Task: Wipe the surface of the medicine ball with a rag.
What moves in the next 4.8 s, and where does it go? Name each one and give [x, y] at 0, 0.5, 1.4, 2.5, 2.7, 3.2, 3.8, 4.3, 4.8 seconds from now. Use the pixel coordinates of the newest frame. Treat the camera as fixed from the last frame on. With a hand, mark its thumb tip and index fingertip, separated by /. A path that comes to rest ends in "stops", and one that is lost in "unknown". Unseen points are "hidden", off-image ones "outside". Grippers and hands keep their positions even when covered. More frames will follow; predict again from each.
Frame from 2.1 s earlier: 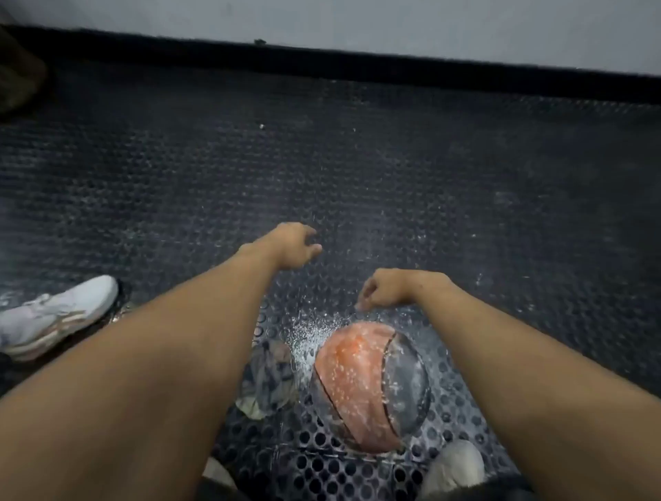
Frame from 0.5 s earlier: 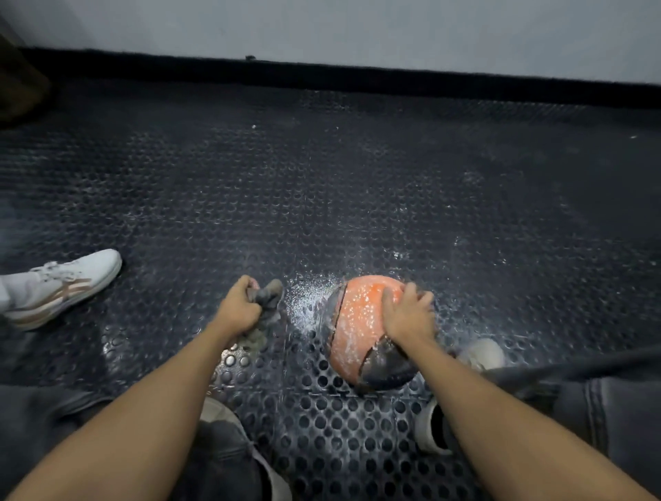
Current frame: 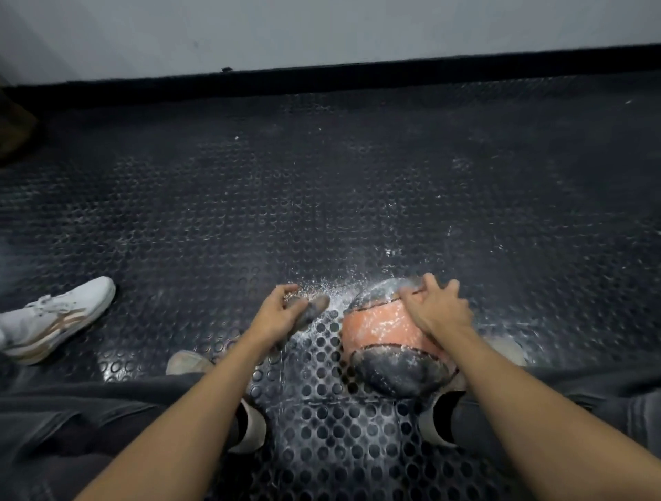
orange and gray medicine ball: [399, 338] [375, 358] [389, 382] [393, 392] [387, 392] [396, 392] [391, 392] [398, 393] [396, 392]
grayish patterned rag: [306, 313] [314, 312] [349, 339] [362, 353] [362, 338] [366, 355] [364, 338] [360, 355] [359, 336]
left hand: [306, 298]/[303, 291] [323, 314]/[324, 308] [361, 346]/[359, 346] [375, 361]/[373, 357] [368, 337]/[376, 334] [370, 356]/[371, 360] [366, 339]/[364, 344] [366, 357]/[373, 356] [357, 335]/[354, 349]
right hand: [403, 286]/[423, 284] [371, 309]/[366, 290] [394, 318]/[393, 316] [394, 324]/[393, 325] [393, 325]/[390, 328] [401, 324]/[399, 328] [391, 326]/[394, 321] [399, 324]/[401, 323] [398, 325]/[403, 322]

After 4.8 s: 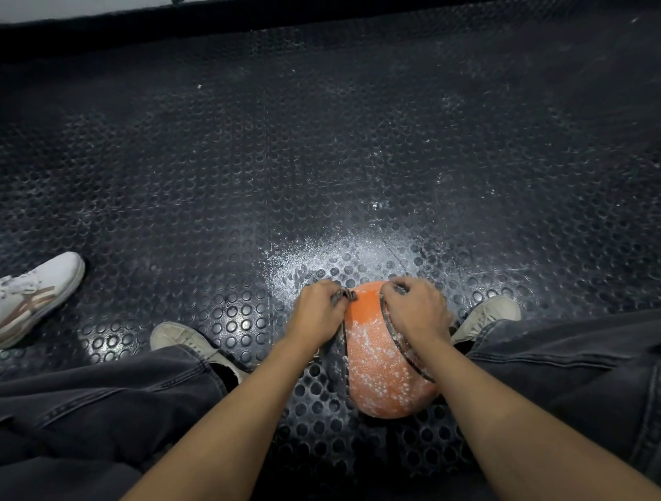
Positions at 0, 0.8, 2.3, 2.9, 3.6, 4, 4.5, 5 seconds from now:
orange and gray medicine ball: [386, 350] [384, 352] [375, 365] [373, 368] [377, 368] [373, 369] stops
grayish patterned rag: [342, 297] [343, 302] [344, 326] [356, 311] [351, 312] [344, 311] [331, 319] [334, 327]
left hand: [344, 295]/[340, 310] [346, 303]/[344, 316] [356, 326]/[357, 328] [363, 309]/[360, 311] [357, 312]/[354, 315] [347, 309]/[346, 320] [344, 319]/[333, 329] [343, 325]/[337, 334]
right hand: [386, 281]/[392, 277] [384, 283]/[397, 279] [388, 290]/[396, 294] [384, 293]/[385, 316] [382, 292]/[384, 316] [366, 305]/[359, 301] [370, 299]/[370, 300] [373, 294]/[375, 302]

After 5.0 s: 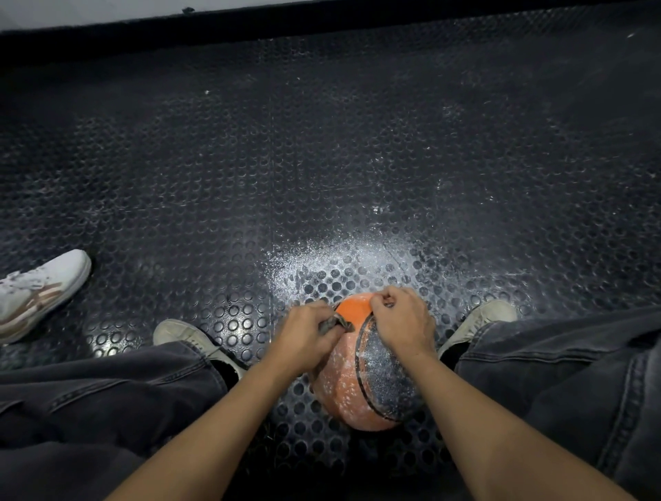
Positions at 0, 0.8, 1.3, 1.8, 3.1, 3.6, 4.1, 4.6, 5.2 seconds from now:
orange and gray medicine ball: [368, 363] [364, 361] [371, 355] [366, 346] [379, 317] [379, 319] [379, 315] [378, 311] [374, 308]
grayish patterned rag: [334, 324] [333, 315] [345, 317] [341, 298] [343, 322] [339, 310] [348, 291] [356, 282] [340, 300]
left hand: [342, 322]/[337, 331] [339, 313]/[342, 314] [350, 315]/[350, 319] [339, 293]/[341, 299] [347, 322]/[351, 313] [342, 307]/[348, 303] [350, 288]/[356, 280] [365, 280]/[365, 277] [344, 299]/[345, 293]
right hand: [372, 294]/[374, 301] [369, 292]/[371, 302] [385, 278]/[385, 288] [361, 279]/[360, 284] [377, 259]/[378, 251] [376, 261]/[378, 253] [392, 261]/[397, 259] [387, 258]/[396, 250] [375, 250]/[378, 250]

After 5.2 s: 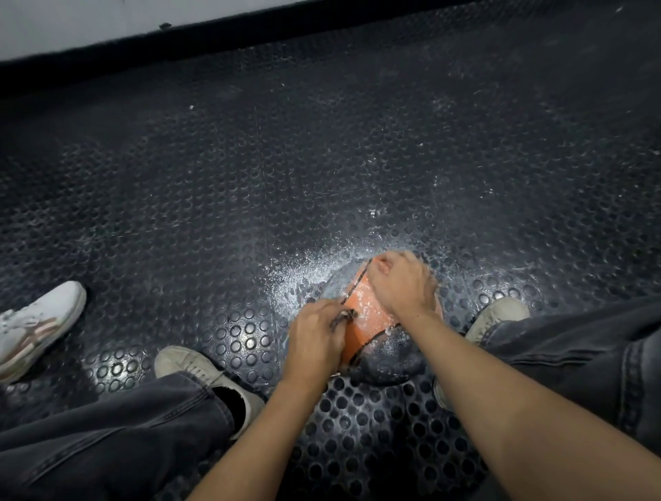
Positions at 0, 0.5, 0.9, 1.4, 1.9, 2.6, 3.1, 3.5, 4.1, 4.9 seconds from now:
orange and gray medicine ball: [379, 320] [374, 318] [373, 316] [372, 318] [370, 317] [369, 307] [366, 302] stops
grayish patterned rag: [343, 317] [335, 301] [332, 300] [339, 333] [341, 328] [323, 308] [346, 307] [350, 285] [362, 295] [359, 282]
left hand: [346, 315]/[347, 308] [341, 301]/[343, 299] [336, 300]/[337, 297] [343, 335]/[344, 322] [347, 331]/[347, 321] [328, 307]/[334, 301] [348, 313]/[350, 300] [346, 287]/[350, 283] [356, 298]/[361, 292] [353, 285]/[358, 284]
right hand: [375, 260]/[378, 258] [366, 260]/[373, 254] [368, 256]/[377, 253] [369, 256]/[378, 253] [369, 254]/[374, 255] [392, 248]/[391, 264] [383, 238]/[380, 248] [375, 236]/[373, 250] stops

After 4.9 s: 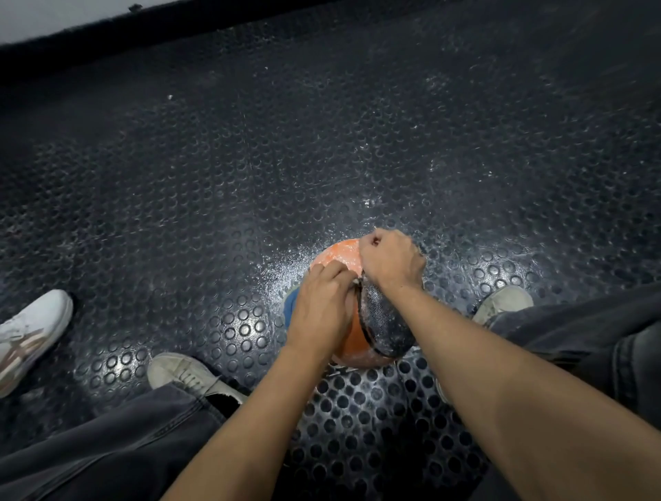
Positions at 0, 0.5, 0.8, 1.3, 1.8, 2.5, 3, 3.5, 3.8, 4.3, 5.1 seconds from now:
orange and gray medicine ball: [360, 303] [362, 304] [362, 306] [369, 318] [373, 323] [368, 325] [365, 329] [367, 328] stops
grayish patterned rag: [354, 282] [356, 309] [342, 309] [324, 305] [339, 310] [333, 311] [318, 291] [328, 320] [321, 302] [334, 321] [337, 309]
left hand: [348, 286]/[354, 284] [356, 313]/[359, 301] [343, 316]/[346, 304] [330, 303]/[328, 317] [342, 309]/[346, 306] [334, 309]/[340, 305] [323, 287]/[323, 291] [333, 314]/[334, 312] [326, 299]/[327, 302] [335, 318]/[342, 314] [340, 306]/[344, 304]
right hand: [372, 235]/[366, 250] [378, 233]/[376, 249] [390, 242]/[391, 253] [365, 258]/[368, 256] [371, 265]/[380, 266] [363, 264]/[365, 269] [357, 268]/[358, 272] [361, 260]/[362, 277] [351, 264]/[353, 274] [355, 261]/[357, 273] [363, 261]/[360, 271]

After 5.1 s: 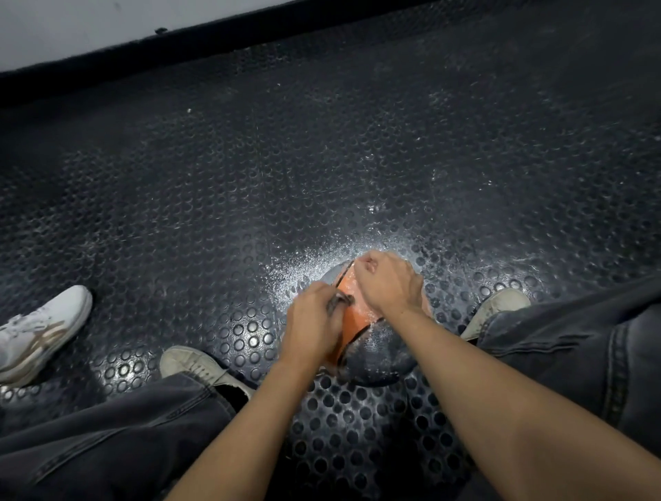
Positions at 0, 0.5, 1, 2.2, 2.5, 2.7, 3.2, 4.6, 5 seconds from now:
orange and gray medicine ball: [373, 321] [370, 322] [364, 321] [357, 322] [359, 322] [358, 321] [359, 323] [362, 329] [362, 332]
grayish patterned rag: [340, 301] [332, 293] [341, 321] [329, 318] [333, 322] [324, 312] [324, 295] [333, 290] [336, 293]
left hand: [343, 298]/[347, 297] [335, 291]/[338, 293] [343, 321]/[349, 315] [330, 316]/[334, 310] [335, 321]/[339, 314] [327, 314]/[331, 309] [325, 292]/[330, 289] [335, 287]/[340, 285] [336, 289]/[340, 289]
right hand: [365, 258]/[362, 268] [367, 261]/[371, 267] [372, 259]/[374, 268] [374, 264]/[370, 278] [376, 266]/[373, 278] [374, 265]/[371, 277] [369, 268]/[366, 278] [367, 266]/[366, 280] [364, 267]/[364, 280]

